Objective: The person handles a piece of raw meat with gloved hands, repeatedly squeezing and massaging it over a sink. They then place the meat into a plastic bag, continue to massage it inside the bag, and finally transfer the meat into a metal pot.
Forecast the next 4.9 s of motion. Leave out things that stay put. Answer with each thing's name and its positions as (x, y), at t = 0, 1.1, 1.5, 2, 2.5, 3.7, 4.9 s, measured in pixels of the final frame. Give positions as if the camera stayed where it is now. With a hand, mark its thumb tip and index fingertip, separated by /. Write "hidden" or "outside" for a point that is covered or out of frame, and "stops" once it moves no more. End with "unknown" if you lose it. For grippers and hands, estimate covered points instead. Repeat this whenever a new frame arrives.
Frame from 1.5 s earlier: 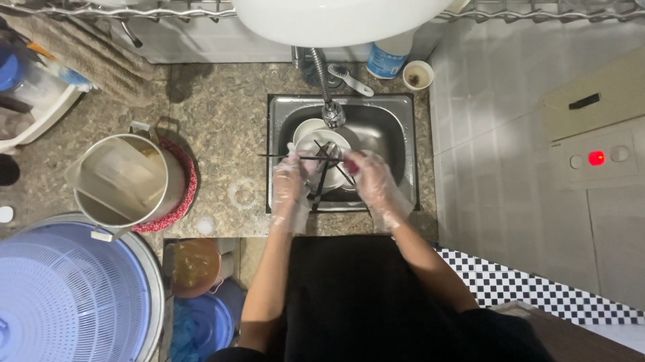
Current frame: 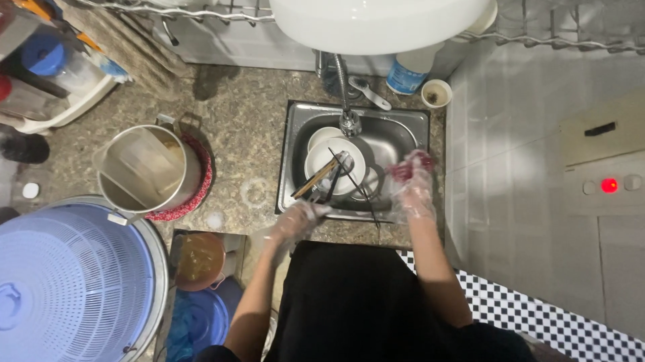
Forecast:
red mesh scrubbing cloth: (411, 168) (278, 199) (210, 198) (133, 195) (197, 167) (288, 192) (392, 205)
clear plastic container: (141, 167) (141, 167) (141, 167) (141, 167) (141, 167) (237, 133) (344, 199)
left hand: (321, 211)/(313, 220) (275, 204)/(280, 196) (207, 209)/(203, 203) (137, 202)/(132, 197) (145, 192)/(144, 183) (180, 146)/(160, 114) (318, 209)/(307, 177)
right hand: (413, 156)/(404, 155) (282, 204)/(268, 188) (219, 196)/(208, 191) (178, 194)/(179, 176) (186, 172)/(188, 167) (287, 183)/(285, 179) (375, 199)/(376, 192)

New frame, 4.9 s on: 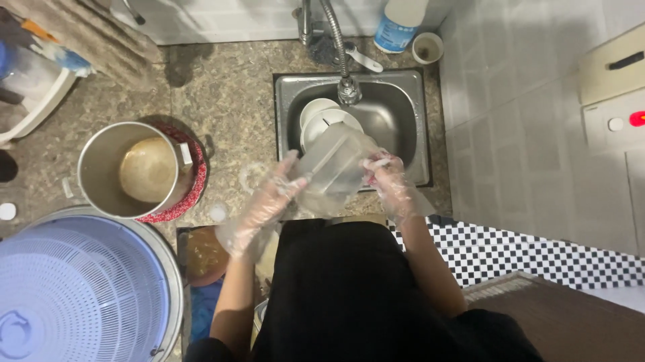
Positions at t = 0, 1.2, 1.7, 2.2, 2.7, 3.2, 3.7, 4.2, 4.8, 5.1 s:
red mesh scrubbing cloth: (381, 166) hidden hidden (325, 186) (344, 152) (325, 182) hidden hidden (298, 180) (290, 165)
clear plastic container: (333, 166) (329, 150) (333, 149) (323, 154) (345, 174) (329, 155) (347, 160) (342, 172) (286, 150) (288, 154)
left hand: (309, 178)/(292, 146) (315, 171)/(326, 146) (329, 170)/(333, 146) (316, 168)/(304, 140) (319, 180)/(320, 177) (316, 161)/(303, 144) (328, 161)/(321, 142) (319, 172)/(319, 156) (283, 161)/(255, 131) (272, 165)/(255, 137)
right hand: (364, 162)/(364, 154) (328, 186)/(325, 183) (313, 185)/(305, 171) (328, 189)/(322, 183) (346, 147)/(342, 145) (327, 172)/(321, 169) (333, 154)/(331, 143) (329, 151)/(319, 141) (302, 194)/(297, 179) (283, 180)/(281, 175)

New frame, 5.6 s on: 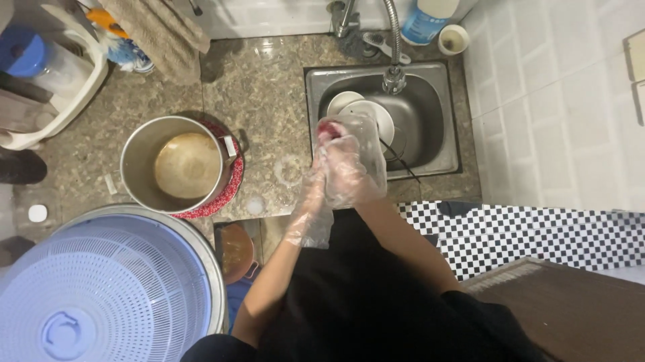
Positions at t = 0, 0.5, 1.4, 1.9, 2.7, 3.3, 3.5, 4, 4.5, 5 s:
red mesh scrubbing cloth: (329, 131) (330, 131) (320, 190) (347, 152) (373, 120) (377, 102) (350, 123) (365, 117) (352, 142) (392, 108)
clear plastic container: (353, 158) (351, 151) (326, 154) (344, 178) (335, 164) (343, 156) (348, 164) (360, 169) (342, 163) (358, 184)
left hand: (326, 156)/(324, 144) (325, 152)/(324, 139) (305, 159)/(293, 131) (326, 167)/(330, 158) (313, 166)/(318, 158) (328, 170)/(335, 159) (336, 175)/(337, 169) (341, 179)/(345, 177) (334, 178)/(333, 170) (347, 181)/(348, 186)
right hand: (326, 136)/(324, 124) (322, 138)/(314, 130) (330, 186)/(328, 182) (354, 157)/(344, 148) (365, 136)/(357, 129) (380, 95)/(377, 88) (348, 118)/(344, 103) (352, 122)/(349, 113) (350, 151)/(345, 139) (390, 104)/(392, 94)

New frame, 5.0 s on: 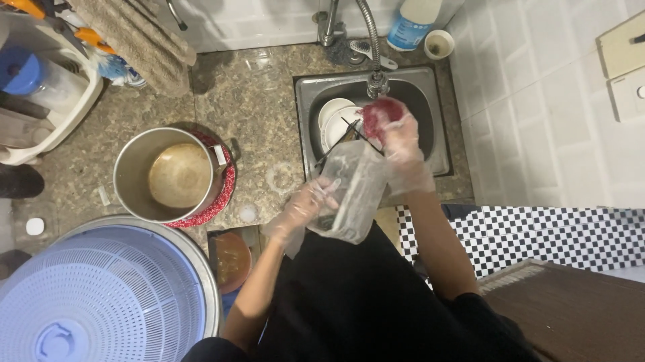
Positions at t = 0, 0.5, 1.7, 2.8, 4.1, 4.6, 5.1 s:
red mesh scrubbing cloth: (381, 116) (343, 163) (323, 161) (357, 130) (309, 148) (365, 117) (393, 140)
clear plastic container: (349, 191) (330, 161) (321, 150) (318, 170) (305, 178) (326, 165) (344, 148)
left hand: (337, 188)/(339, 193) (320, 184)/(320, 174) (340, 176)/(352, 177) (319, 181)/(328, 182) (302, 179)/(319, 177) (296, 176)/(320, 170) (299, 161)/(321, 161)
right hand: (379, 111)/(381, 102) (334, 159)/(341, 158) (312, 183)/(336, 151) (349, 134)/(355, 116) (326, 150)/(305, 127) (363, 133)/(356, 123) (384, 158)/(377, 158)

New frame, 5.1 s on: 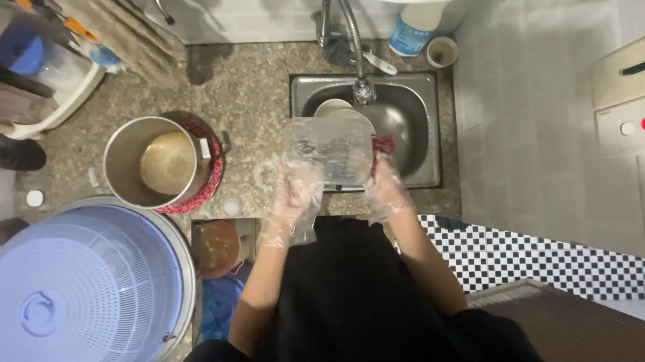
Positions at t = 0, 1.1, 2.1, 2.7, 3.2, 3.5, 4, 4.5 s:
red mesh scrubbing cloth: (382, 147) (363, 149) (352, 138) (335, 157) (354, 142) (324, 144) (350, 140) (359, 139)
clear plastic container: (329, 151) (330, 142) (342, 154) (329, 151) (354, 160) (325, 161) (336, 171) (335, 164)
left hand: (278, 161)/(301, 163) (304, 156)/(319, 145) (343, 173)/(347, 156) (311, 150)/(327, 161) (343, 164)/(354, 174) (318, 157)/(331, 155) (340, 174)/(347, 178) (302, 157)/(316, 164)
right hand: (371, 164)/(365, 163) (358, 154)/(375, 130) (349, 137)/(343, 118) (362, 169)/(344, 152) (363, 146)/(349, 126) (331, 174)/(324, 160) (347, 134)/(339, 133) (360, 137)/(352, 129)

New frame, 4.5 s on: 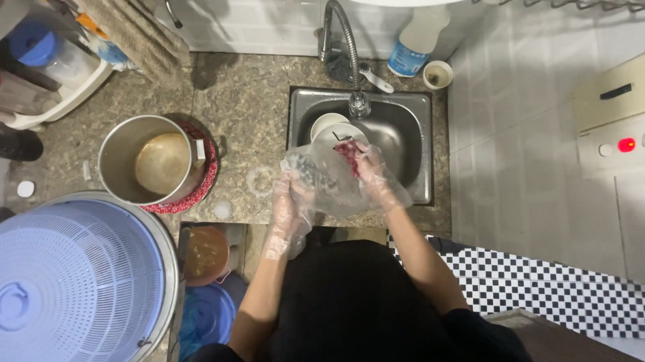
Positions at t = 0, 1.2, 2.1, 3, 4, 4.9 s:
red mesh scrubbing cloth: (349, 155) (378, 157) (334, 199) (338, 172) (340, 168) (308, 226)
clear plastic container: (324, 178) (332, 163) (317, 161) (315, 156) (308, 151) (319, 152)
left hand: (292, 170)/(306, 177) (298, 185)/(310, 181) (283, 166)/(318, 165) (309, 168)/(304, 156) (295, 156)/(309, 150) (296, 143)/(308, 143)
right hand: (350, 152)/(343, 144) (390, 150)/(383, 137) (334, 205)/(325, 186) (343, 170)/(345, 142) (341, 177)/(342, 155) (303, 213)/(308, 203)

